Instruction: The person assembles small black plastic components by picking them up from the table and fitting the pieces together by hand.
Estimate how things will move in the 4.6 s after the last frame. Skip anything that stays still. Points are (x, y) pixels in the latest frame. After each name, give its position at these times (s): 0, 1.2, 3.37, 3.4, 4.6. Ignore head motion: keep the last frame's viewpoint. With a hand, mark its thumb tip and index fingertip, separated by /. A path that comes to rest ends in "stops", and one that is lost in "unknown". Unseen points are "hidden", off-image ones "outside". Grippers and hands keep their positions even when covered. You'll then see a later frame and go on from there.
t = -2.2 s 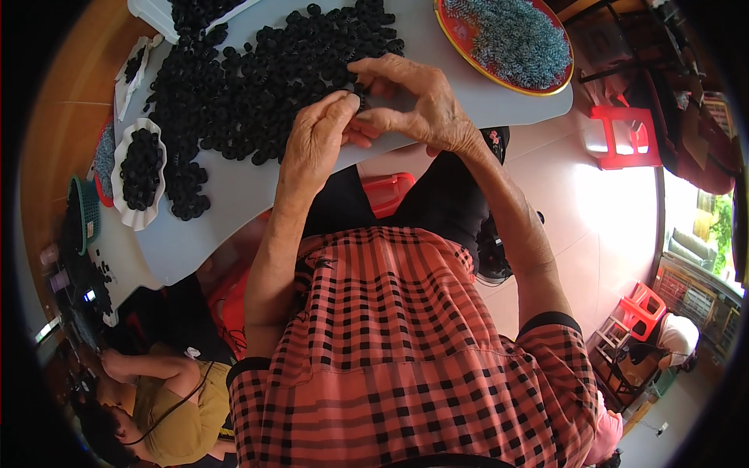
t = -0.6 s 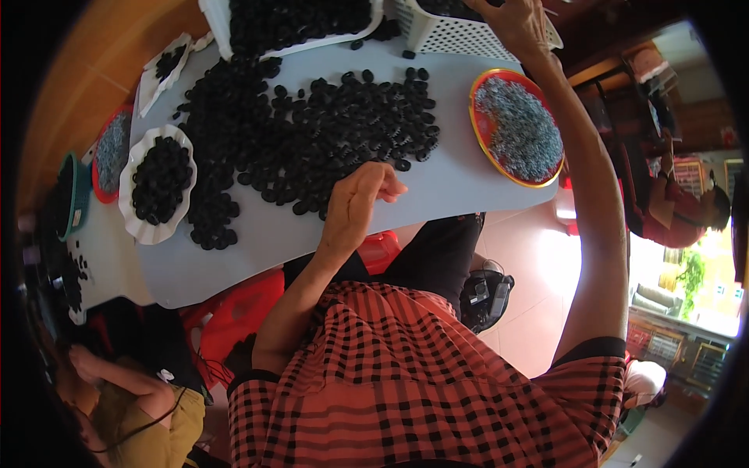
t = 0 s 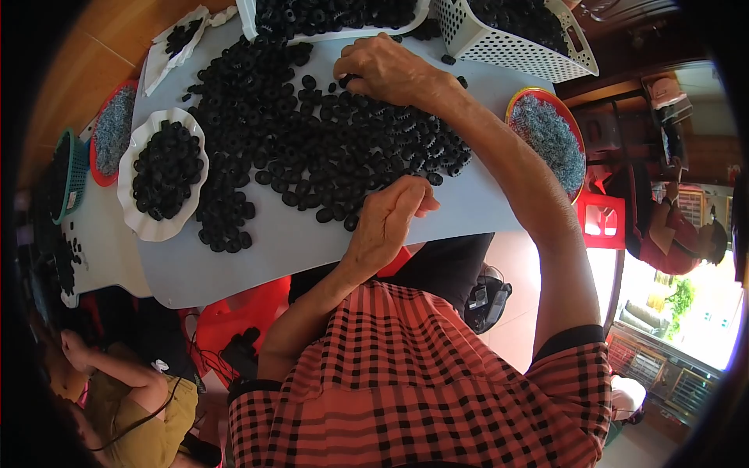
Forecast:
black oval plastic shell: (348, 81) (456, 170) (458, 181) (458, 179) (428, 176)
small metal spring: hidden hidden (504, 131) (501, 132) (430, 166)
left hand: (418, 186)/(430, 199) (454, 177)/(455, 168) (461, 187)/(460, 180) (459, 185)/(458, 178) (434, 185)/(434, 176)
right hand: (353, 79)/(343, 73) (465, 179)/(458, 169) (511, 139)/(510, 132) (507, 141)/(505, 132) (435, 169)/(438, 170)

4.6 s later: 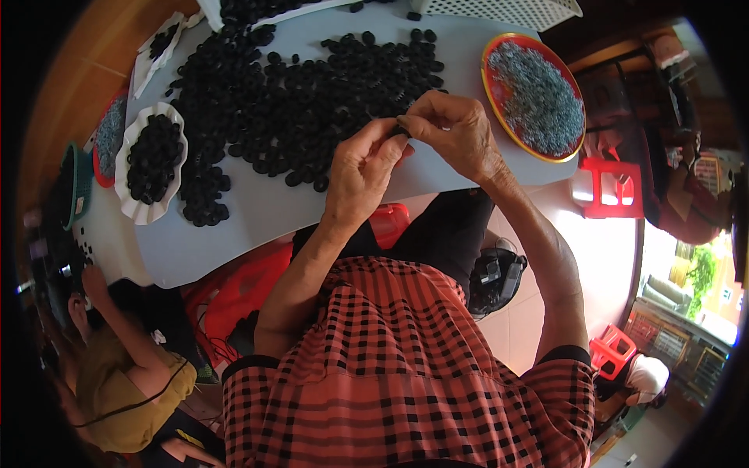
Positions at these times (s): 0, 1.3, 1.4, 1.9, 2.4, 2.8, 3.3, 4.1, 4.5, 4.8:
black oval plastic shell: (398, 131) (391, 147) (396, 147) (403, 133) (406, 137) (408, 140) (412, 138) (409, 137) (419, 124) (412, 129)
small black plastic plunger: hidden (439, 129) (444, 129) (430, 114) (412, 125) (412, 133) (417, 134) (415, 133) hidden hidden
left hand: (404, 138)/(407, 131) (395, 155)/(398, 141) (400, 157)/(402, 143) (409, 141)/(408, 131) (412, 141)/(415, 133) (409, 142)/(415, 136) (412, 141)/(416, 139) (407, 143)/(409, 139) (421, 128)/(419, 128) (408, 126)/(414, 126)
right hand: (405, 123)/(410, 125) (446, 136)/(447, 125) (449, 136)/(453, 125) (441, 120)/(433, 110) (418, 130)/(412, 123) (420, 139)/(412, 129) (425, 139)/(417, 129) (422, 135)/(412, 126) (429, 125)/(421, 113) (422, 137)/(423, 105)

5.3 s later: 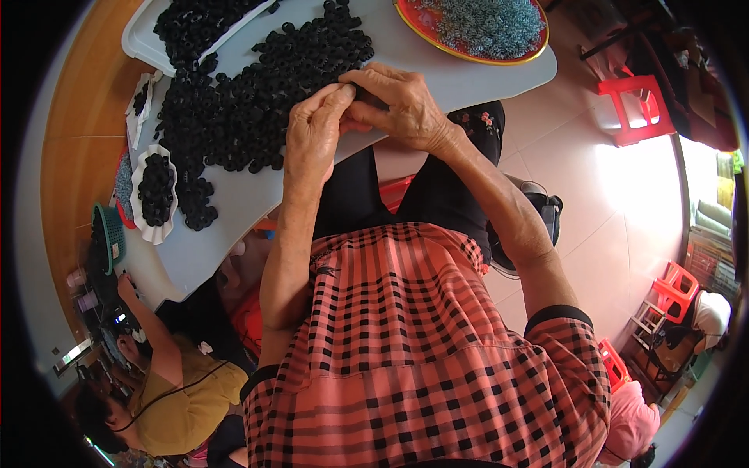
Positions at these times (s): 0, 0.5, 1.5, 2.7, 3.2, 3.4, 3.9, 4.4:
left hand: (347, 89)/(362, 92) (345, 82)/(366, 88) (324, 111)/(345, 119) (358, 128)/(358, 119) (358, 129)/(357, 119) (361, 130)/(358, 118) (360, 129)/(359, 119) (361, 129)/(354, 124)
right hand: (348, 112)/(342, 79) (357, 104)/(351, 72) outside (295, 58)/(300, 51) (228, 52)/(216, 50) (232, 57)/(225, 54) (232, 46)/(226, 38) (247, 27)/(233, 26)

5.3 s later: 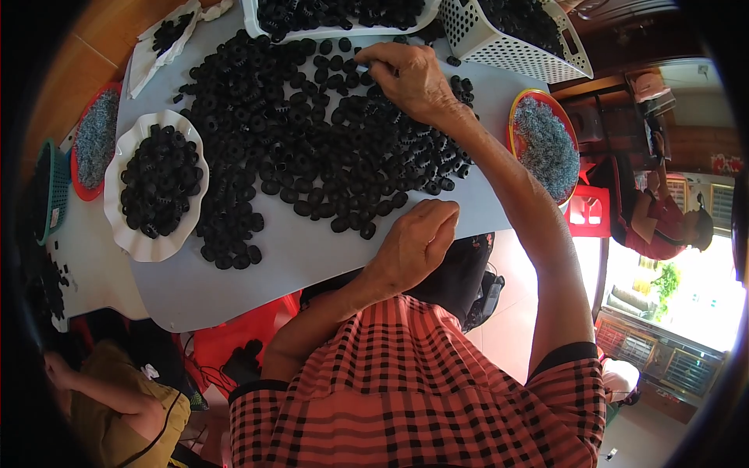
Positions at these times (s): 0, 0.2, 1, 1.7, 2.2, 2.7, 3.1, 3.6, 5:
small black plastic piece: hidden hidden hidden hidden hidden (345, 84) (447, 164) hidden hidden
left hand: (451, 222)/(452, 214) (452, 223)/(451, 215) (450, 220)/(451, 213) (449, 220)/(451, 214) (449, 219)/(452, 212) (445, 218)/(448, 213) (433, 197)/(432, 185) (451, 202)/(454, 190) (452, 164)/(457, 158)
right hand: (377, 64)/(364, 59) (380, 56)/(366, 49) (390, 89)/(382, 76) (369, 81)/(368, 79) (346, 87)/(341, 80) (356, 88)/(358, 79) (450, 171)/(454, 157) (464, 183)/(468, 171) (463, 176)/(467, 164)

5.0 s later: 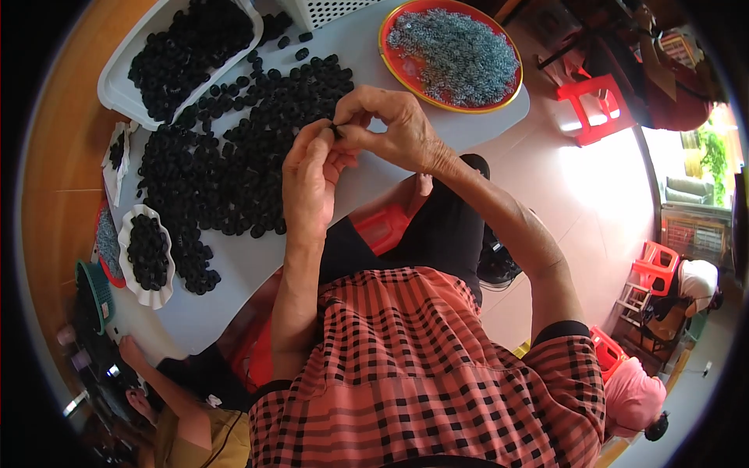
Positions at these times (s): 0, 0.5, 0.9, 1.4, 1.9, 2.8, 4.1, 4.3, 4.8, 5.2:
black oval plastic shell: (336, 131) (355, 118) (357, 124) (371, 144) (377, 145) (380, 149) (375, 148) (376, 134) (379, 135) (383, 144)
small metal spring: hidden hidden hidden hidden hidden hidden (404, 70) (383, 101) (380, 125) (388, 132)
left hand: (324, 130)/(336, 120) (354, 129)/(353, 111) (358, 134)/(355, 115) (373, 153)/(372, 137) (380, 154)/(378, 141) (384, 156)/(380, 146) (380, 156)/(377, 145) (379, 138)/(381, 129) (378, 139)/(383, 131) (383, 148)/(387, 142)
right hand: (345, 133)/(342, 120) (371, 122)/(364, 108) (368, 124)/(359, 114) (418, 56)/(412, 47) (418, 60)/(417, 54) (414, 76)/(409, 72) (412, 77)/(410, 69) (392, 103)/(385, 97) (390, 123)/(386, 118) (396, 133)/(393, 126)

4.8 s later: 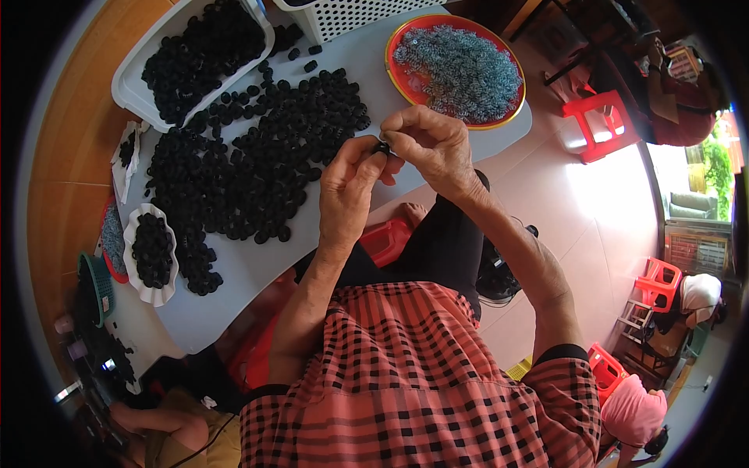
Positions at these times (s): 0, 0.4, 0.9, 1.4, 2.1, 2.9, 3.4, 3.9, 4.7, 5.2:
black oval plastic shell: (382, 149) (386, 157) (383, 175) (357, 199) (358, 195) (372, 165) (374, 168) (368, 165) stops
small black plastic plunger: hidden hidden hidden (384, 153) (363, 145) (377, 156) stops
left hand: (380, 152)/(385, 144) (385, 161)/(389, 155) (382, 179)/(392, 174) (356, 203)/(362, 195) (357, 198)/(364, 193) (368, 170)/(376, 164) (368, 172)/(378, 165) (371, 169)/(375, 160) (370, 164)/(375, 164) (373, 167)/(380, 168)
right hand: (392, 137)/(388, 132) (398, 147)/(395, 140) (397, 177)/(394, 171) (391, 154)/(385, 145) (369, 149)/(360, 134) (385, 154)/(373, 150) (387, 164)/(377, 157) stops

